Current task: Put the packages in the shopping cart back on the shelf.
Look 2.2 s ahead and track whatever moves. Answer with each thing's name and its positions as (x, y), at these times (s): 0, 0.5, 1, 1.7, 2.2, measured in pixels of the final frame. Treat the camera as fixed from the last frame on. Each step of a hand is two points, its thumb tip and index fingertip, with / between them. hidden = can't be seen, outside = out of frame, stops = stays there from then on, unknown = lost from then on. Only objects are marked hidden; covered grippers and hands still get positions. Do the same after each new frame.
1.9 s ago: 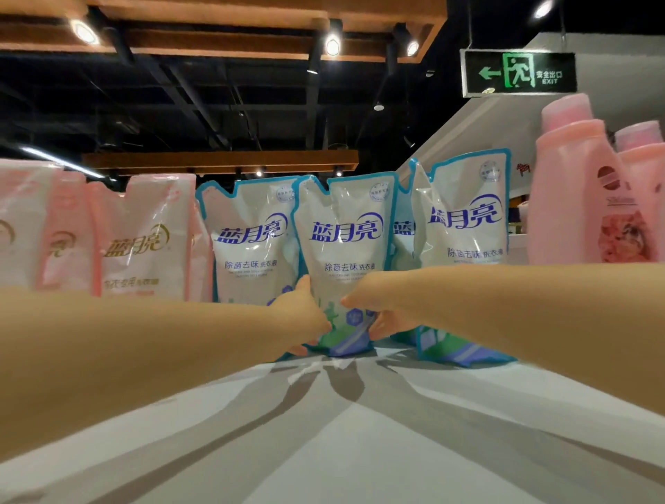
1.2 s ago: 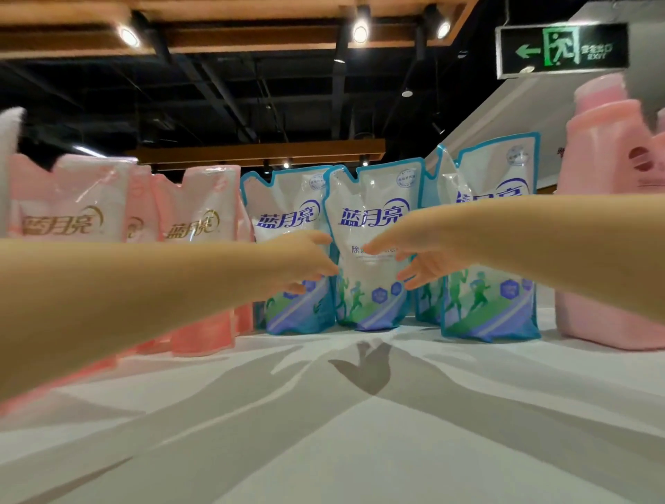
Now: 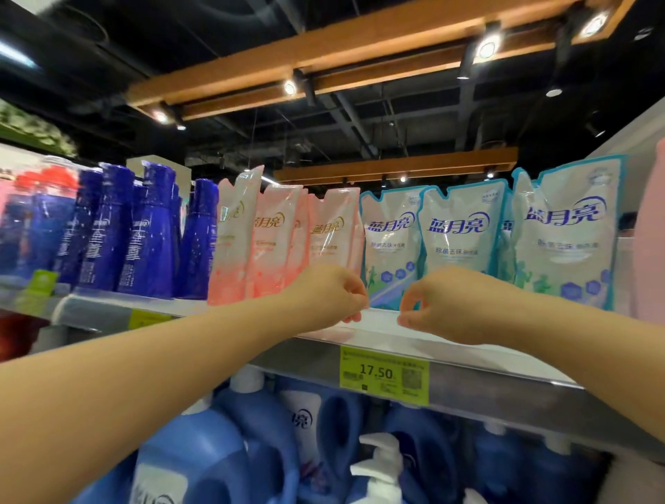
left hand: (366, 295)/(369, 306) (356, 305)/(370, 312) (257, 279)/(268, 287) (242, 276)/(223, 247) (231, 274)/(211, 240)
right hand: (396, 314)/(407, 319) (393, 327)/(389, 331) (335, 304)/(345, 317) (225, 265)/(232, 264) (264, 242)/(298, 243)

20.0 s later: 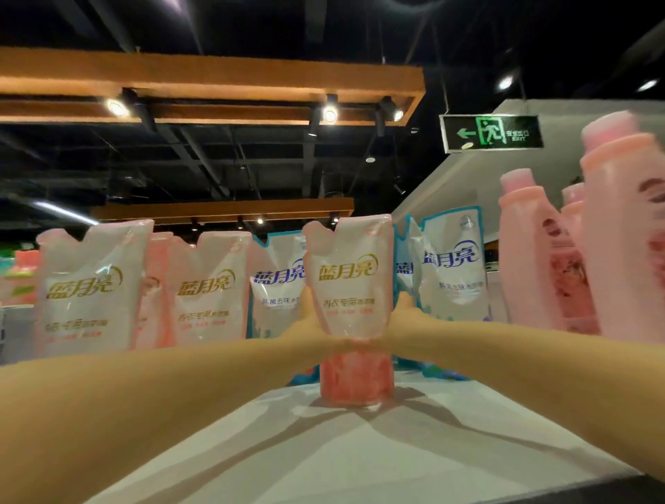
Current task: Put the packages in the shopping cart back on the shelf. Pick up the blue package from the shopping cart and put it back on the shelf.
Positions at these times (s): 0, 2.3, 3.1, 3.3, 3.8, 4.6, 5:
pink and white detergent pouch: (352, 310) (187, 315) stops
left hand: (370, 346)/(313, 284) (99, 372)/(151, 349) unknown
right hand: (360, 335)/(395, 292) (175, 343)/(202, 339) unknown

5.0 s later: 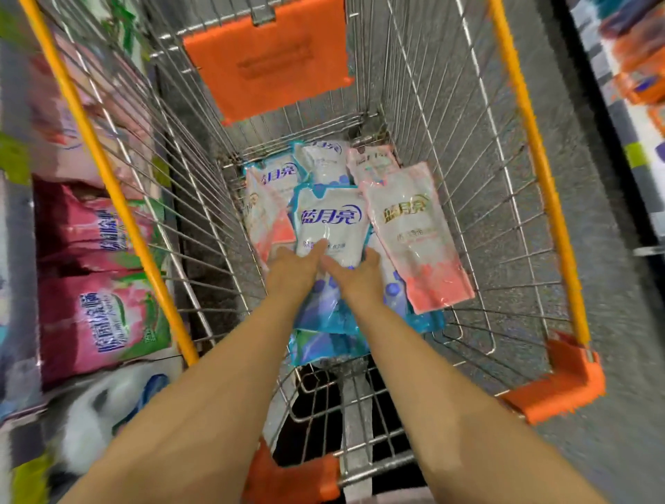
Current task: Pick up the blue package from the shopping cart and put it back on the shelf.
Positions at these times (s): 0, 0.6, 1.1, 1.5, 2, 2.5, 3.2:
blue and white detergent pouch: (328, 255) (335, 278) hidden hidden hidden hidden hidden
left hand: (326, 235)/(298, 254) (329, 254)/(331, 244) unknown
right hand: (321, 259)/(351, 251) (318, 296)/(354, 253) unknown

